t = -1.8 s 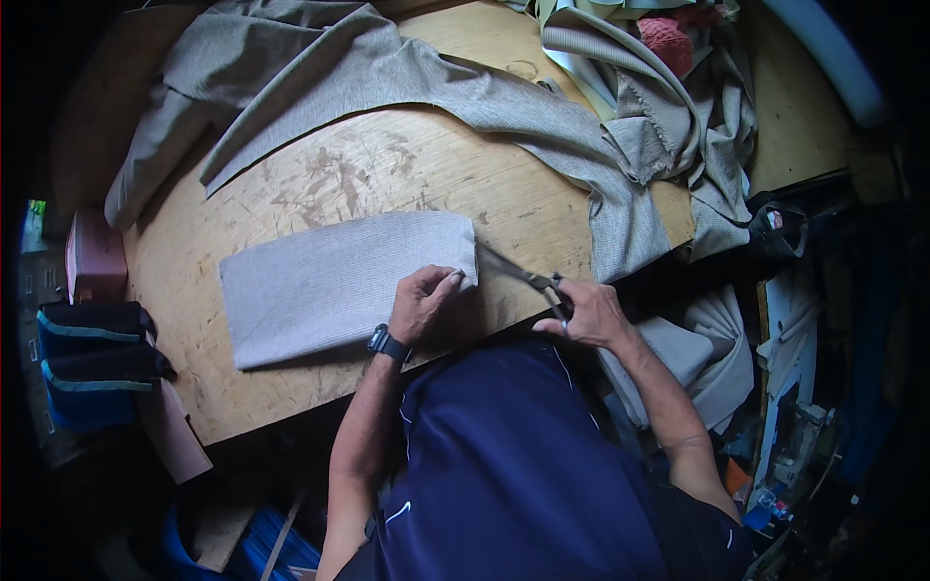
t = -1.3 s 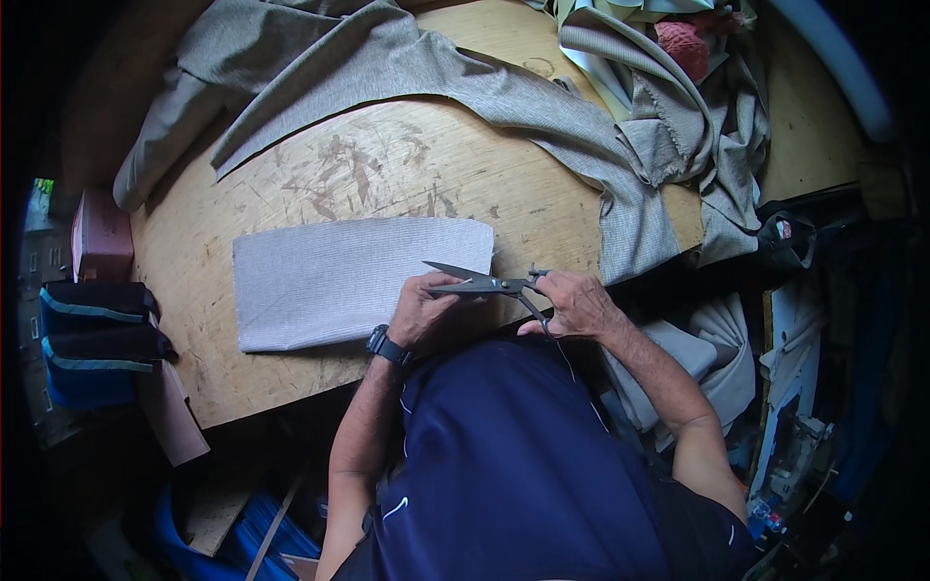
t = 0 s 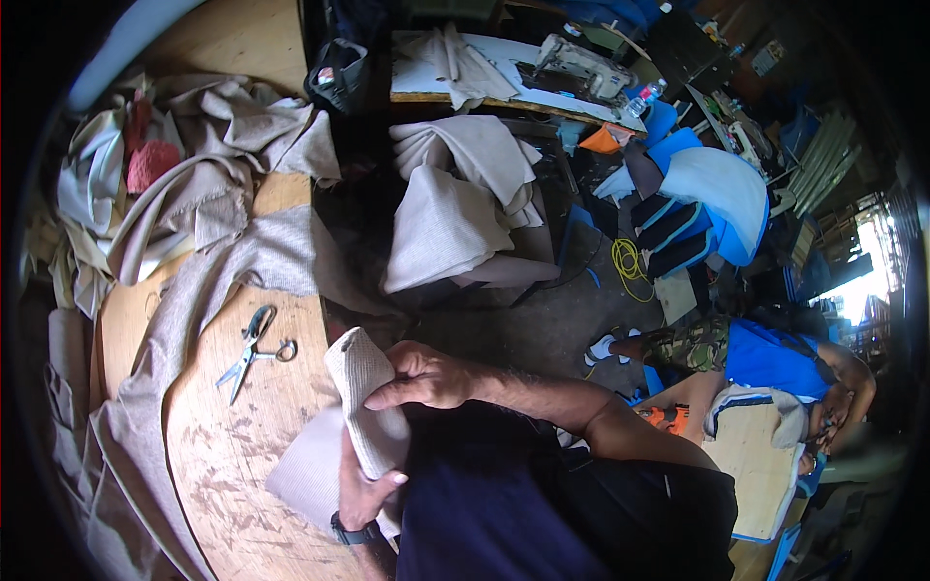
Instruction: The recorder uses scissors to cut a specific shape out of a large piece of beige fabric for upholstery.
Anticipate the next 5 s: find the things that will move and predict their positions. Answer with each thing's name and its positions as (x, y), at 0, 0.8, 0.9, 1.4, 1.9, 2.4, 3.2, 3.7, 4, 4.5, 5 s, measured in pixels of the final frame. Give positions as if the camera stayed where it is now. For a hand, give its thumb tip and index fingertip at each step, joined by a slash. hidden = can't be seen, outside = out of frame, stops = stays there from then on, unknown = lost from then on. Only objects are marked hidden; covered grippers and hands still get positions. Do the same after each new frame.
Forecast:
curved cut beige fabric panel: (349, 428) (323, 319) (323, 323) (302, 165) (409, 315) hidden hidden hidden hidden hidden hidden
bunch of small beige fabric pieces: (440, 232) (440, 244) (438, 245) (502, 184) (454, 236) (469, 156) (463, 184) (449, 200) (446, 206) (476, 149) (420, 229)
left hand: (410, 475)/(355, 414) (304, 325)/(276, 325) (298, 329)/(271, 325) (422, 229)/(378, 228) (332, 271)/(299, 297) (419, 236)/(360, 233) (377, 225)/(333, 254) (370, 277)/(351, 284) (363, 281)/(337, 294) (415, 251)/(375, 250) (345, 309)/(330, 313)
right hand: (369, 416)/(356, 412) (496, 247)/(493, 252) (496, 246)/(494, 252) (432, 243)/(428, 228) (484, 237)/(482, 243) (441, 261)/(433, 245) (486, 215)/(476, 211) (476, 227)/(472, 230) (475, 240)/(473, 245) (443, 243)/(439, 233) (472, 230)/(472, 233)

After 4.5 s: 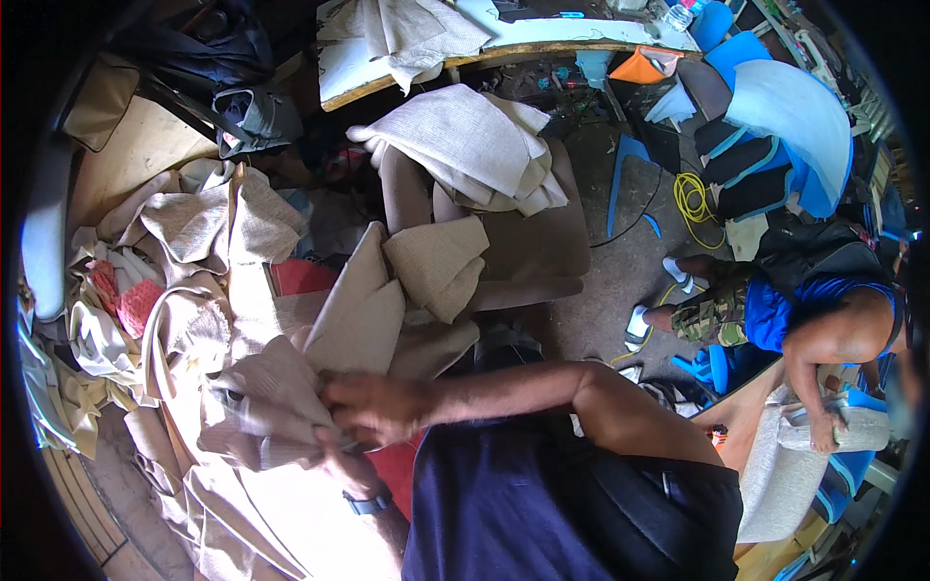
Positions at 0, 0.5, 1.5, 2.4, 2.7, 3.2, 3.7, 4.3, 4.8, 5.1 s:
bunch of small beige fabric pieces: (312, 378) (335, 393) (335, 386) (338, 430) (340, 451) (518, 417) (497, 403) (530, 266) (544, 259) (544, 259)
left hand: (325, 439)/(304, 419) (305, 456)/(305, 436) (316, 438)/(324, 421) (328, 484)/(337, 463) (354, 513)/(351, 494) (451, 510)/(438, 480) (481, 455)/(472, 420) (426, 390)/(401, 365) (375, 386)/(368, 370) (389, 339)/(386, 327)
right hand: (352, 418)/(345, 407) (456, 256)/(458, 257) (416, 323)/(416, 312) (371, 497)/(341, 476) (370, 508)/(343, 473) (501, 495)/(483, 437) (566, 482)/(548, 401) (503, 282)/(514, 270) (502, 220)/(495, 227) (492, 168)/(484, 171)

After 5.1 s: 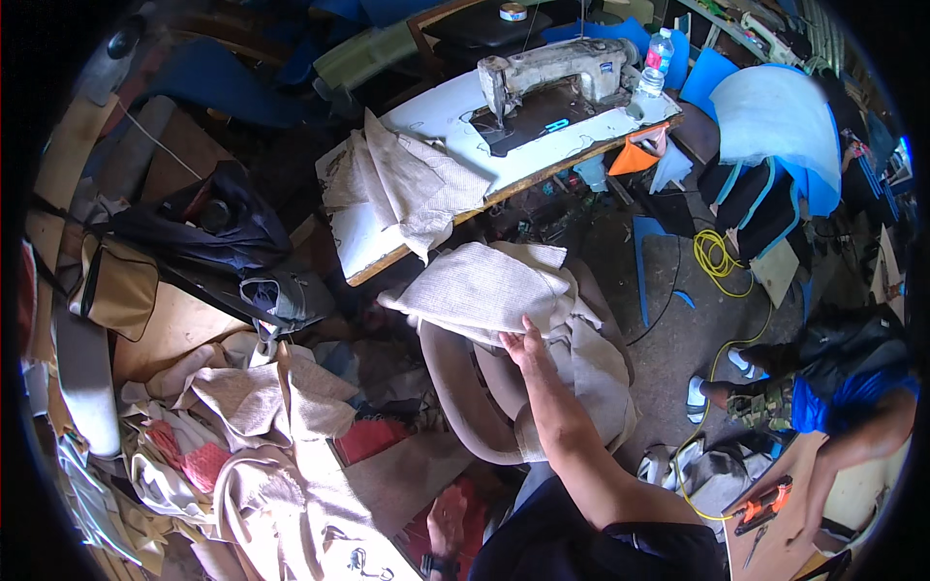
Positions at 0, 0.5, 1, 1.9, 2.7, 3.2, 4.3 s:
stack of long beige fabric panels: (480, 288) (492, 282) (474, 293) (348, 438) (389, 398) (379, 451) (401, 448)
left hand: (460, 501)/(455, 489) (370, 429)/(329, 423) (337, 471)/(333, 471) (301, 524)/(301, 518) (358, 494)/(357, 477) (318, 524)/(311, 515) (314, 546)/(309, 531)
right hand: (523, 312)/(516, 315) (451, 382)/(444, 363) (501, 337)/(502, 335) (525, 307)/(514, 311) (400, 501)/(384, 494) (513, 316)/(517, 307) (512, 315)/(512, 322)

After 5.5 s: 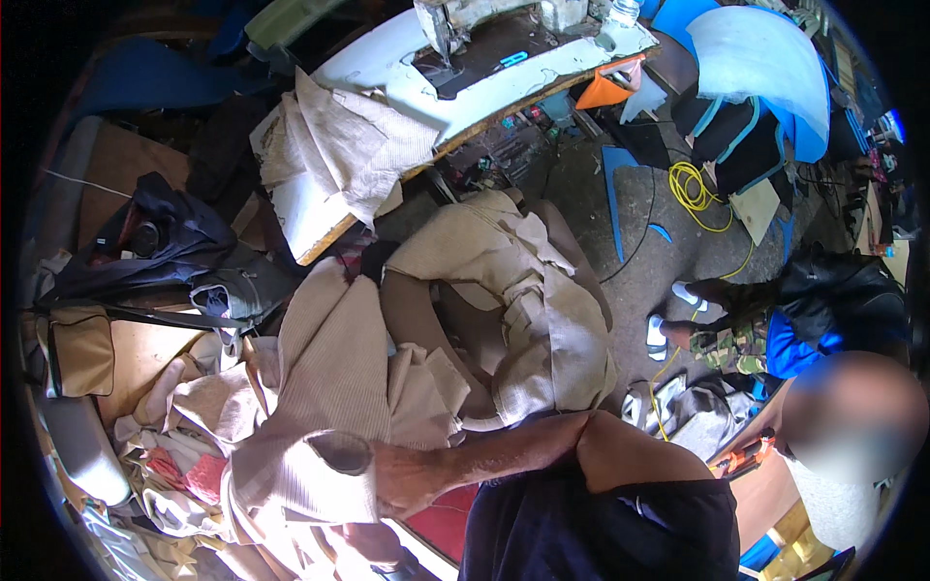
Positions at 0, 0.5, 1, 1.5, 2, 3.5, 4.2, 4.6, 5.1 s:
stack of long beige fabric panels: (337, 407) (345, 432) (343, 433) (351, 403) (362, 430) (394, 374) (388, 368) (293, 420) (259, 417)
left hand: (331, 502)/(325, 487) (329, 516)/(314, 503) (352, 507)/(310, 504) (341, 483)/(336, 466) (366, 500)/(316, 496) (345, 450)/(350, 440) (339, 446)/(340, 436) (319, 472)/(319, 457) (329, 450)/(299, 438)
right hand: (364, 506)/(338, 489) (444, 278)/(432, 284) (428, 259)/(428, 254) (379, 478)/(340, 472) (495, 240)/(498, 228) (507, 224)/(492, 229) (477, 210)/(481, 206) (407, 485)/(375, 465) (306, 433)/(246, 411)

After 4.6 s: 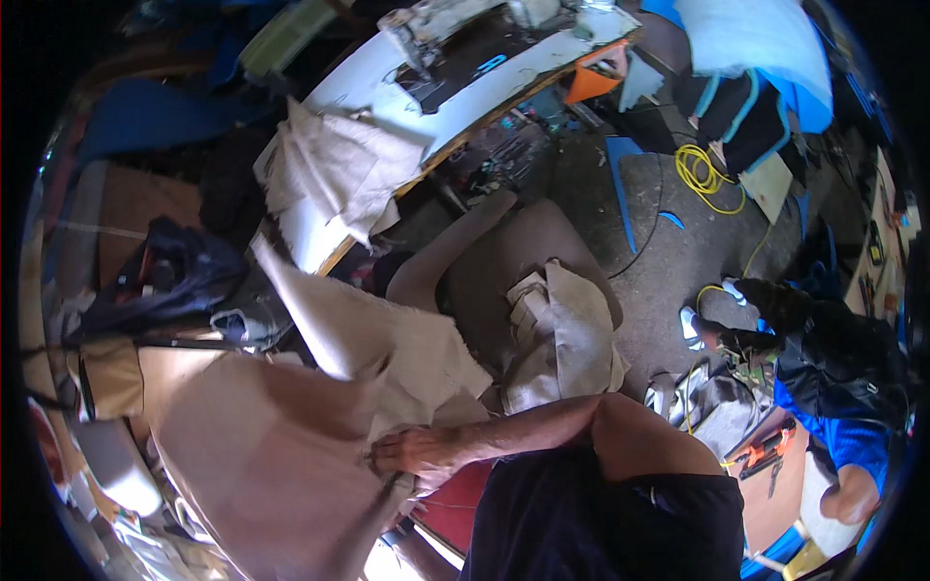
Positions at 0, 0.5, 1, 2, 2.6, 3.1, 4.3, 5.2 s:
stack of long beige fabric panels: (312, 428) (278, 427) (443, 314) (445, 307) (452, 315) (452, 315) (452, 315) hidden
brown upholstered office chair: (487, 283) (487, 283) (487, 283) (487, 283) (536, 279) (571, 265) (564, 274) hidden
left hand: (333, 476)/(335, 462) (337, 455)/(312, 445) (505, 341)/(480, 305) (502, 336)/(478, 307) (402, 282)/(371, 269) (409, 308)/(395, 307) (596, 352)/(596, 357) (480, 573)/outside
right hand: (409, 487)/(379, 468) (301, 441)/(257, 422) (495, 255)/(457, 263) (553, 362)/(558, 355) (563, 392)/(566, 389) (594, 368)/(609, 361) (675, 221)/(680, 205) (404, 540)/(392, 538)

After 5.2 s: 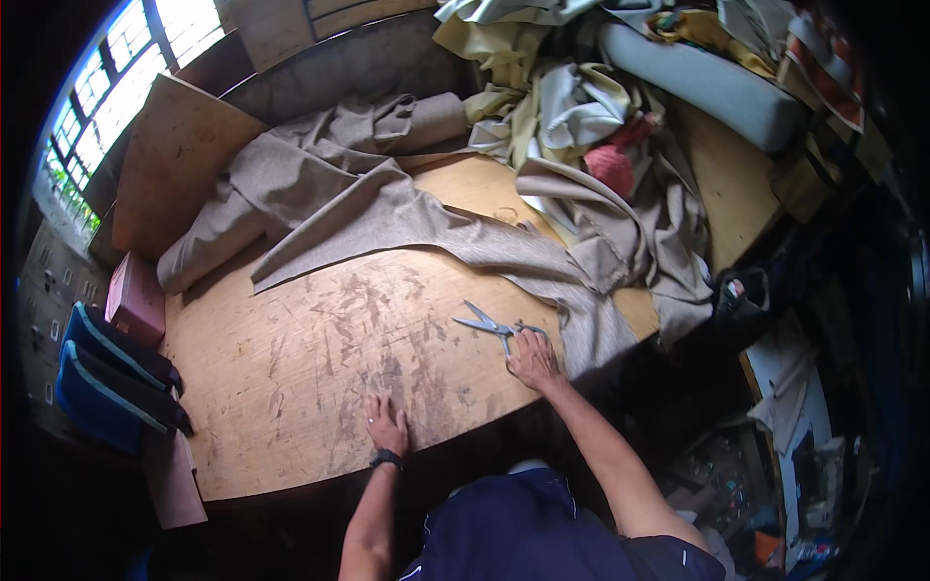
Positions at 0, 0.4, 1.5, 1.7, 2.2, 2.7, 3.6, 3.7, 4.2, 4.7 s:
metal tailor scissors: (498, 330) (496, 331) (515, 207) stops
large beige fabric sheet on roll: (363, 203) (363, 203) (352, 233) (359, 248) (380, 259) (314, 285) (381, 316) (381, 315) (388, 331) (389, 338)
left hand: (400, 413)/(384, 397) (399, 413)/(385, 401) (302, 398)/(294, 398) (271, 385)/(268, 388) (279, 336)/(280, 340) (175, 382)/(173, 389) (287, 479)/(281, 475) (278, 458)/(274, 456) (249, 347)/(246, 357) (242, 338)/(243, 349)
right hand: (514, 357)/(520, 342) (500, 338)/(503, 326) (505, 311)/(511, 324) (551, 358)/(561, 370) (538, 312)/(548, 321) (535, 270)/(546, 273) (558, 424)/(576, 417) (548, 393)/(564, 393) (491, 241)/(507, 228) (486, 222)/(497, 222)

